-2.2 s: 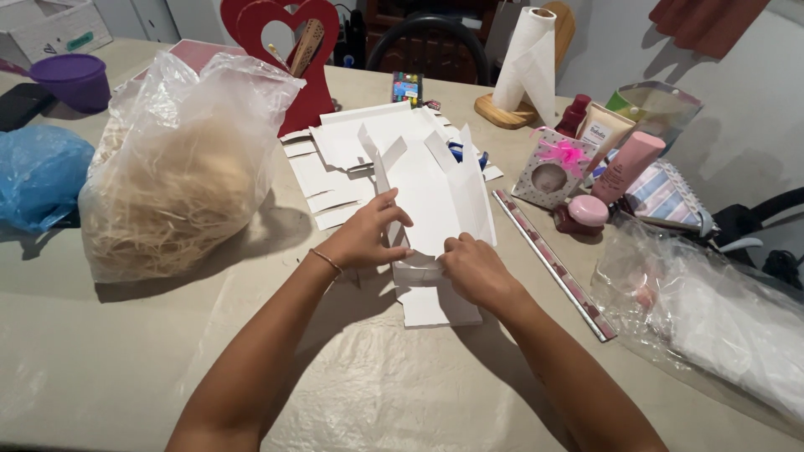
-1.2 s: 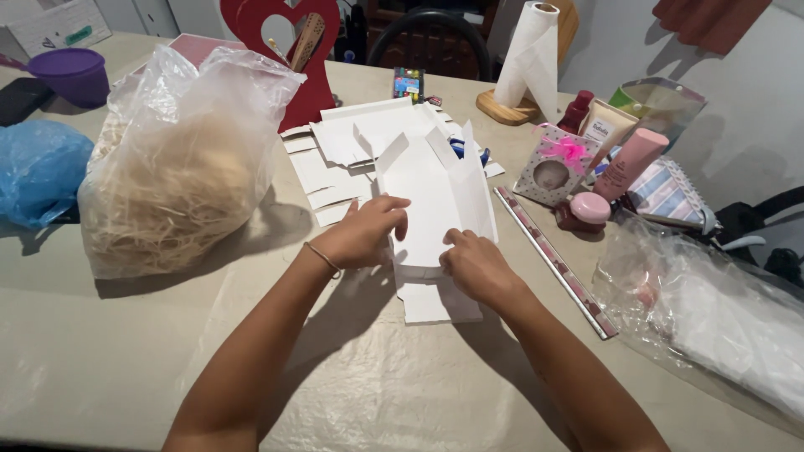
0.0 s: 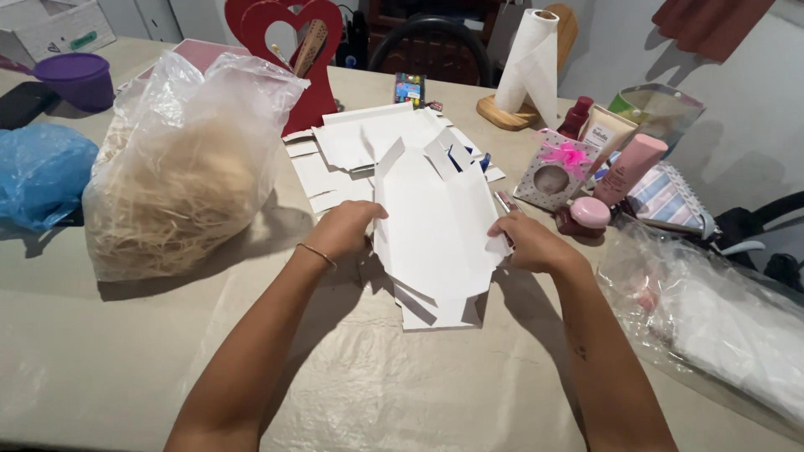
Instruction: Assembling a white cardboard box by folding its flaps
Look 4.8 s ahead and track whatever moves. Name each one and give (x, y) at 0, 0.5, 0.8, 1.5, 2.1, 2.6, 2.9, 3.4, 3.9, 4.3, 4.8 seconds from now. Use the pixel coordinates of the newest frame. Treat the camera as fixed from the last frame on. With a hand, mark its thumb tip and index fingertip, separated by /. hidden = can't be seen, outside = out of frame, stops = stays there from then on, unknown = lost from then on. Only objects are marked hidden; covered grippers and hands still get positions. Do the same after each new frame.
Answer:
white cardboard box: (431, 230) (430, 236) (429, 233) (425, 239) (423, 257) (426, 276) (428, 288) (427, 287) (430, 284) (426, 283) (423, 285)
left hand: (366, 243)/(382, 218) (375, 244)/(387, 219) (377, 246)/(385, 207) (384, 224)/(374, 195) (369, 207)/(356, 186) (367, 214)/(368, 201) (377, 211)/(380, 205) (399, 194)/(399, 194) (399, 185)/(397, 186) (394, 193)/(386, 176) (401, 221)/(393, 209)
right hand: (512, 262)/(494, 235) (499, 264)/(490, 248) (500, 259)/(489, 244) (469, 203)/(476, 182) (473, 208)/(481, 180) (472, 219)/(457, 190) (466, 210)/(448, 198) (446, 208)/(434, 204) (432, 215)/(437, 202) (430, 204)/(437, 195) (423, 198)/(435, 194)

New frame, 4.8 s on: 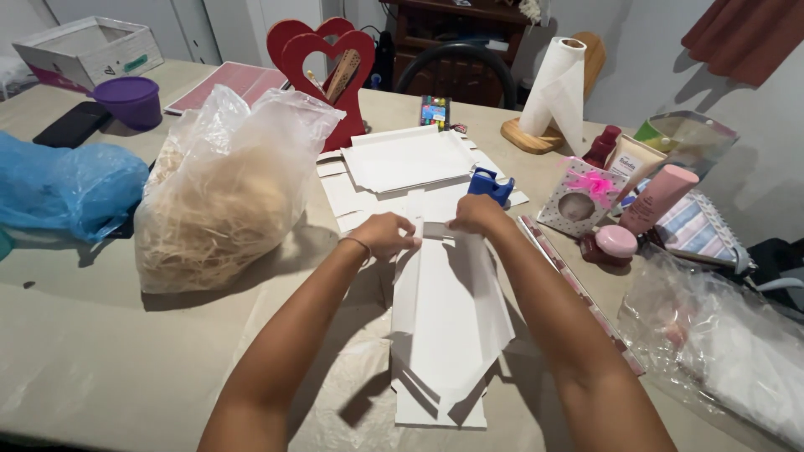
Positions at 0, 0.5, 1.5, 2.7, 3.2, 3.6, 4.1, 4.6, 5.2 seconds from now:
white cardboard box: (442, 313) (444, 313) (443, 303) (439, 294) (444, 291) (451, 274) stops
left hand: (422, 248)/(415, 235) (416, 262)/(411, 235) (421, 266)/(415, 237) (409, 263)/(410, 260) (417, 277)/(413, 289) (438, 251)/(420, 272) (419, 332)/(427, 296) (436, 309)/(428, 291) (437, 282)/(426, 278)
right hand: (445, 224)/(457, 220) (467, 247)/(467, 240) (447, 254)/(465, 209) (463, 269)/(467, 259) (476, 285)/(472, 302) (468, 273)/(482, 290) (471, 325)/(475, 305) (470, 298)/(472, 307) (464, 313)/(468, 311)

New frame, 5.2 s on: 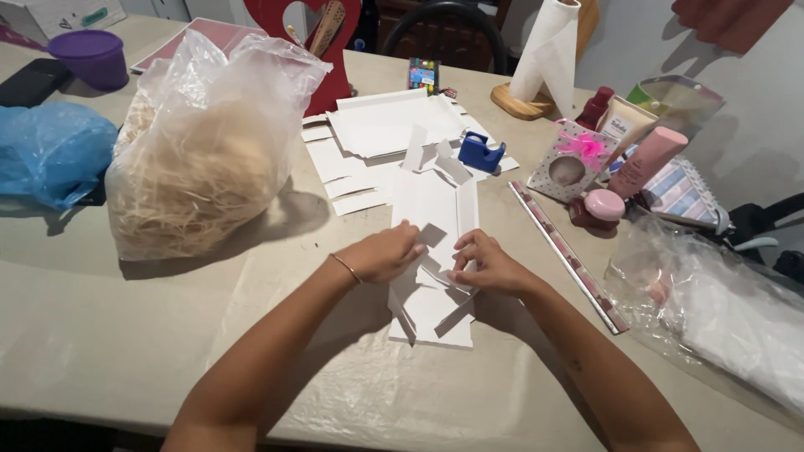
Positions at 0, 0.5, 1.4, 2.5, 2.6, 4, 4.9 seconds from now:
left hand: (425, 249)/(414, 246) (432, 268)/(426, 265) (434, 265)/(417, 260) (439, 283)/(424, 262) (441, 281)/(420, 264) (428, 293)/(427, 270) (421, 288)/(420, 268)
right hand: (451, 280)/(456, 278) (456, 282)/(461, 277) (454, 285)/(460, 281) (451, 272)/(455, 272) (452, 271)/(453, 269) (459, 296)/(448, 274) (468, 307)/(446, 269)

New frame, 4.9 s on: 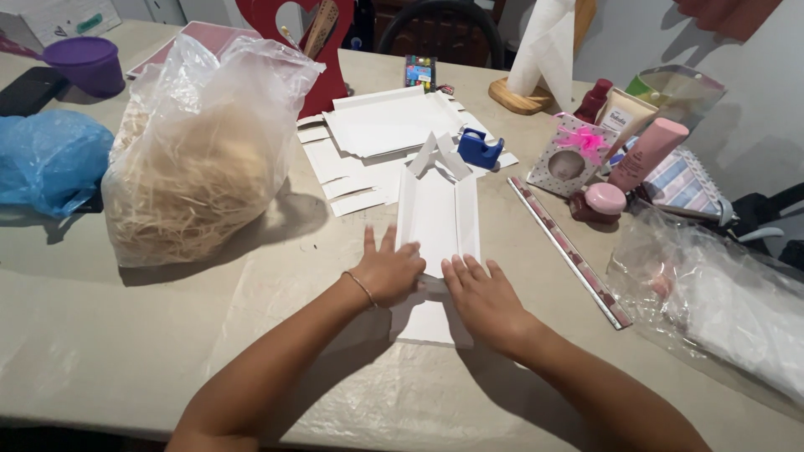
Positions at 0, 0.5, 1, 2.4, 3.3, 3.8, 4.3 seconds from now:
white cardboard box: (437, 235) (437, 236) (437, 237) (432, 220) stops
left hand: (420, 288)/(419, 267) (429, 282)/(419, 282) (425, 278)/(418, 282) (428, 259)/(425, 271) (423, 261)/(418, 251) (417, 276)/(410, 270) (413, 273)/(416, 269)
right hand: (468, 305)/(445, 268) (456, 293)/(441, 273) (453, 341)/(442, 333) (455, 281)/(450, 270) (443, 272)/(444, 267) (445, 283)/(445, 271) (453, 285)/(450, 273)

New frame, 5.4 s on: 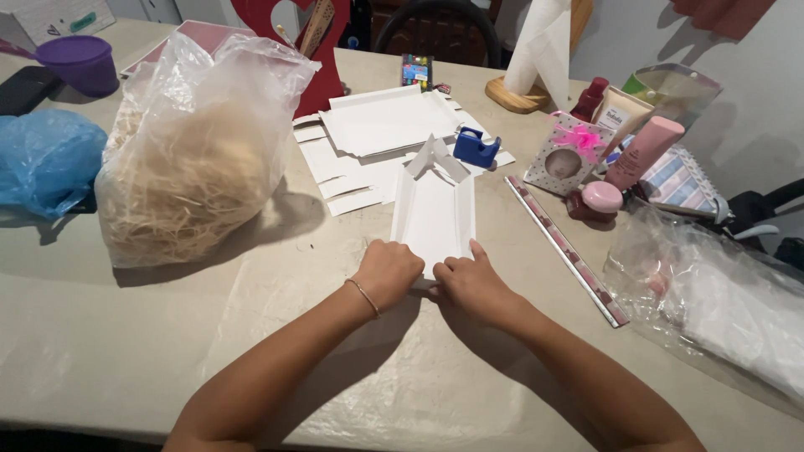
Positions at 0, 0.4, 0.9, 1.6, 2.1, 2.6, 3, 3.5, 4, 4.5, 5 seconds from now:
white cardboard box: (433, 218) (433, 226) (434, 229) (418, 225) (412, 212) (434, 218) (444, 212) stops
left hand: (404, 270)/(404, 275) (411, 215)/(385, 204) (400, 239)/(392, 231) (398, 187)/(397, 187) (463, 195)/(463, 194) (429, 226)/(415, 217) (416, 242)/(415, 212) (441, 250)/(438, 234) (427, 230)/(431, 228) (437, 253)/(434, 236) (432, 232)/(434, 222)
right hand: (435, 291)/(442, 280) (460, 214)/(485, 193) (459, 245)/(484, 210) (467, 208)/(480, 204) (483, 203)/(480, 188) (498, 231)/(472, 201) (475, 259)/(474, 248) (467, 256)/(467, 250) (472, 241)/(472, 240) (475, 229)/(477, 232) (477, 242)/(458, 239)

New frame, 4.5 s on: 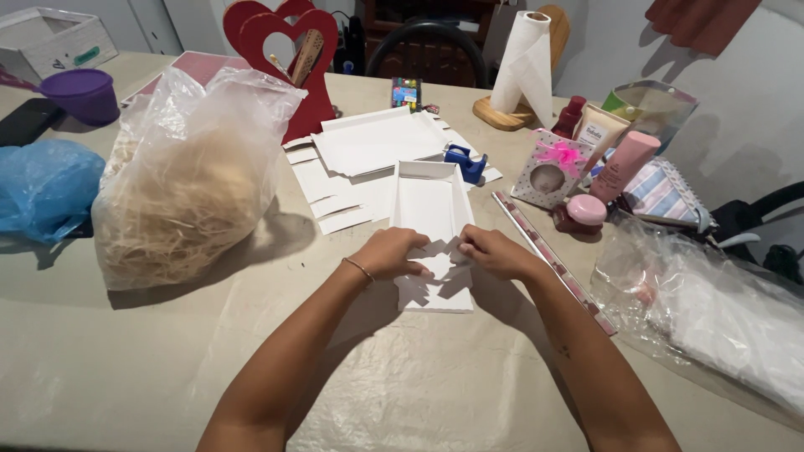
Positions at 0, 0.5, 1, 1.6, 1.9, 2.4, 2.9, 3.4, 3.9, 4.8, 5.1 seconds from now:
left hand: (425, 272)/(422, 255) (419, 251)/(421, 241) (425, 242)/(425, 230) (407, 237)/(410, 236) (415, 249)/(407, 233) (410, 261)/(407, 232) (423, 251)/(415, 233) (423, 252)/(413, 232) (417, 241)/(425, 217) (431, 233)/(428, 226) (431, 227)/(432, 219)
right hand: (462, 247)/(465, 250) (465, 260)/(446, 258) (459, 240)/(458, 236) (460, 245)/(459, 237) (460, 250)/(461, 238) (462, 261)/(462, 245) (454, 260)/(457, 253) stops

